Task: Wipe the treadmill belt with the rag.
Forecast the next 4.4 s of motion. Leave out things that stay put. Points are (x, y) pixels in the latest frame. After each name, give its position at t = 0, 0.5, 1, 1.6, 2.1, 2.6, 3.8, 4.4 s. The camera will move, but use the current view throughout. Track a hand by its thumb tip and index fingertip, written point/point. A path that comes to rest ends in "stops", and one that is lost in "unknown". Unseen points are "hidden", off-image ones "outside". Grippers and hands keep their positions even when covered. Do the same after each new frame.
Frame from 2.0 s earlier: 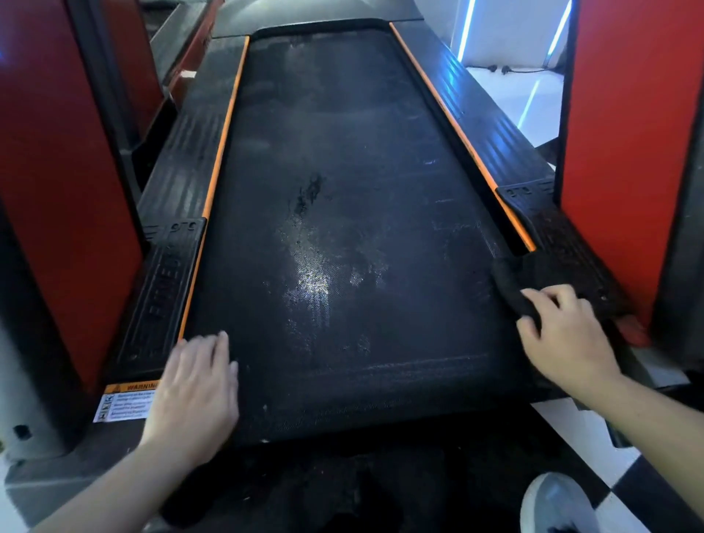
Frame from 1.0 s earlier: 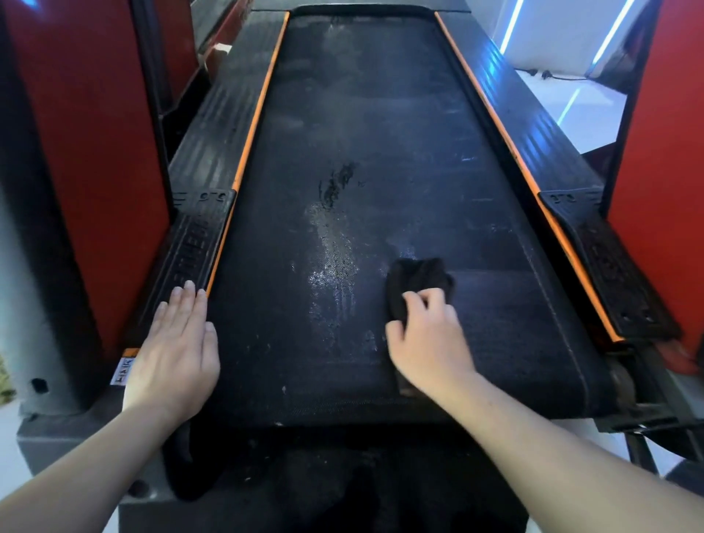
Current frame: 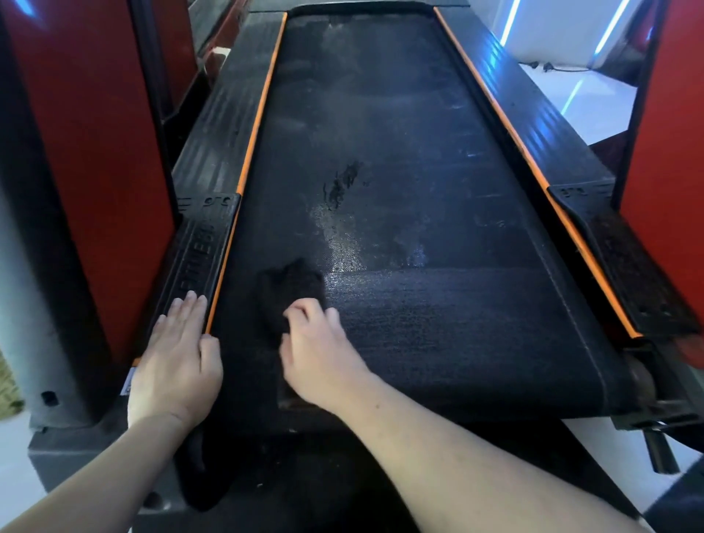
black rag: (297, 324) (493, 307) (569, 301) (387, 304) (271, 299) (280, 302) (550, 286) (528, 274)
left hand: (204, 335)/(198, 296) (211, 344)/(199, 298) (209, 349)/(198, 299) (214, 345)/(198, 296) (200, 326)/(196, 296) (208, 330)/(198, 297) (232, 307)/(214, 281) (291, 301)/(270, 273)
right hand: (286, 336)/(291, 309) (482, 314)/(487, 295) (559, 304)/(564, 289) (360, 301)/(371, 287) (240, 312)/(243, 300) (262, 312)/(268, 288) (519, 289)/(537, 273) (506, 276)/(520, 252)

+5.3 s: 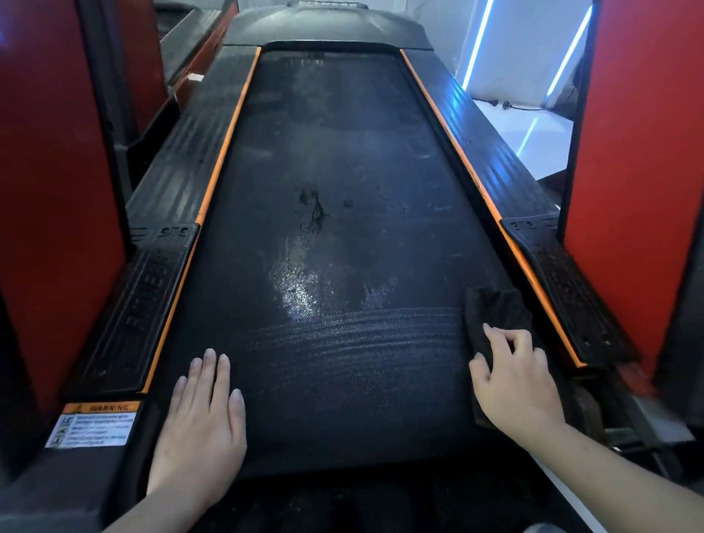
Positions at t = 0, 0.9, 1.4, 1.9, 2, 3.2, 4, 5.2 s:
black rag: (500, 346) (520, 364) (486, 315) (498, 335) (499, 342) (503, 361) (238, 377) (274, 364)
left hand: (235, 394)/(215, 363) (236, 367)/(228, 358) (249, 355)/(233, 321) (246, 384)/(228, 348) (245, 394)/(227, 356) (150, 390)/(141, 348) (133, 385)/(132, 346) (140, 383)/(132, 349)
right hand: (478, 361)/(489, 329) (505, 357)/(501, 344) (476, 317)/(480, 294) (484, 346)/(488, 317) (487, 351)/(491, 322) (478, 369)/(489, 346) (199, 403)/(215, 358) (286, 378)/(261, 333)

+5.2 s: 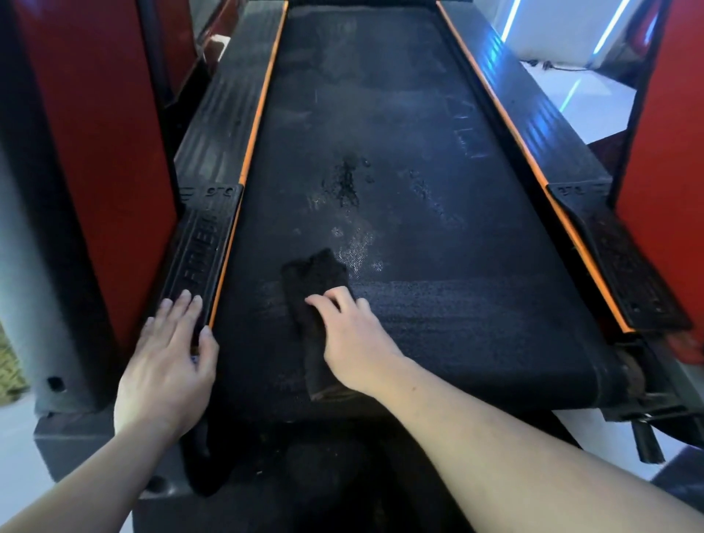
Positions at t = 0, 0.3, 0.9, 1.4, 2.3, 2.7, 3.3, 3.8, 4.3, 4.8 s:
black rag: (324, 319) (421, 302) (554, 290) (473, 290) (256, 299) (322, 297) (531, 289) (552, 286) (515, 266) (521, 279)
left hand: (205, 330)/(194, 300) (207, 332)/(195, 300) (203, 330)/(194, 300) (205, 330)/(195, 298) (196, 325)/(194, 295) (203, 332)/(195, 296) (208, 334)/(197, 297) (216, 321)/(202, 299) (298, 281)/(281, 255) (295, 300)/(281, 270)
right hand: (336, 332)/(311, 289) (430, 305)/(405, 274) (544, 286)/(536, 273) (450, 286)/(457, 263) (227, 313)/(235, 293) (306, 300)/(311, 275) (516, 287)/(519, 266) (528, 284)/(533, 265) (498, 267)/(506, 245) (504, 283)/(511, 257)

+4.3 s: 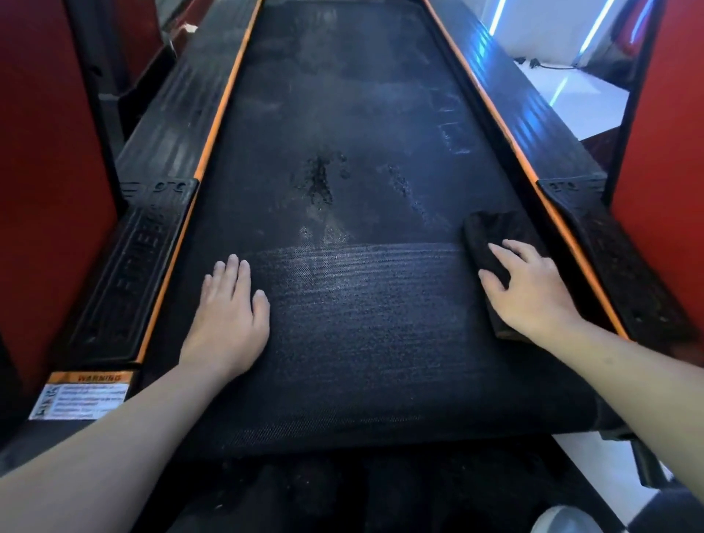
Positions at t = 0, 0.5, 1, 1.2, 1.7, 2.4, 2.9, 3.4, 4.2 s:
black rag: (504, 269) (510, 284) (526, 316) (532, 334) (540, 327) (488, 305) (499, 341) (515, 329) (488, 319)
left hand: (257, 289)/(238, 259) (252, 312)/(236, 276) (246, 355)/(229, 316) (234, 377)/(223, 340) (260, 316)/(247, 289) (268, 331)/(248, 292) (258, 371)/(240, 332) (245, 338)/(236, 312) (262, 349)/(242, 309)
right hand: (484, 272)/(494, 246) (491, 289)/(499, 259) (505, 326)/(512, 294) (512, 344)/(516, 311) (506, 298)/(512, 287) (474, 317)/(475, 288) (482, 353)/(481, 324) (495, 314)/(491, 295) (477, 324)/(475, 294)

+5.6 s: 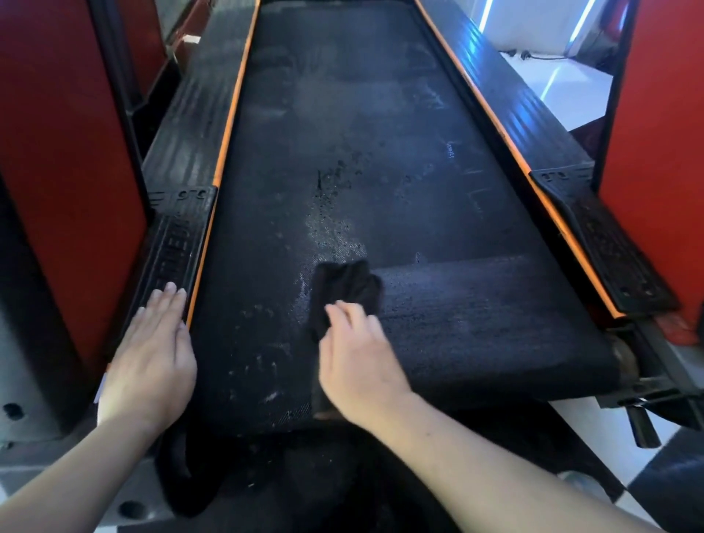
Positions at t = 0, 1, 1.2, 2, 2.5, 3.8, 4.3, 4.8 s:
black rag: (344, 330) (258, 336) (308, 323) (550, 284) (473, 285) (265, 287) (444, 269) (527, 261)
left hand: (177, 328)/(178, 291) (174, 328)/(175, 292) (177, 327)/(175, 292) (183, 327)/(176, 290) (183, 327)/(176, 289) (185, 338)/(177, 290) (194, 336)/(176, 289) (199, 335)/(182, 289)
right hand: (328, 329)/(331, 304) (274, 354)/(245, 303) (326, 336)/(291, 297) (563, 284)/(538, 261) (449, 288)/(455, 268) (251, 300)/(256, 271) (435, 270)/(438, 247) (513, 259)/(517, 243)

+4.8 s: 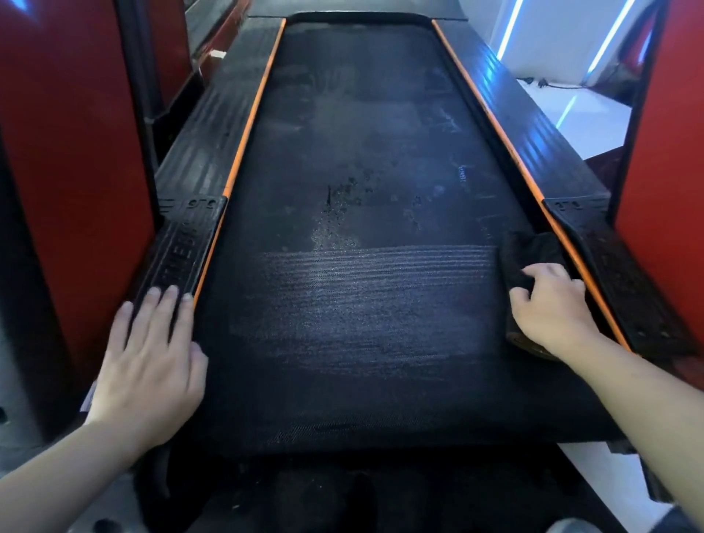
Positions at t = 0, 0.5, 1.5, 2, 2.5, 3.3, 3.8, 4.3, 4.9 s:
black rag: (537, 291) (496, 278) (514, 325) (527, 348) (503, 296) (515, 334) (561, 309) (559, 293) (448, 308)
left hand: (193, 347)/(180, 298) (290, 302)/(266, 270) (285, 353)/(257, 317) (291, 312)/(280, 296) (298, 320)/(276, 282) (294, 360)/(275, 315) (279, 357)/(265, 324) (207, 327)/(187, 284) (204, 319)/(188, 277)
right hand: (522, 288)/(527, 271) (479, 279)/(491, 258) (497, 346)/(507, 319) (505, 363)/(510, 340) (487, 309)/(496, 287) (503, 356)/(510, 331) (552, 327)/(552, 306) (539, 296)/(546, 276) (430, 304)/(434, 291)

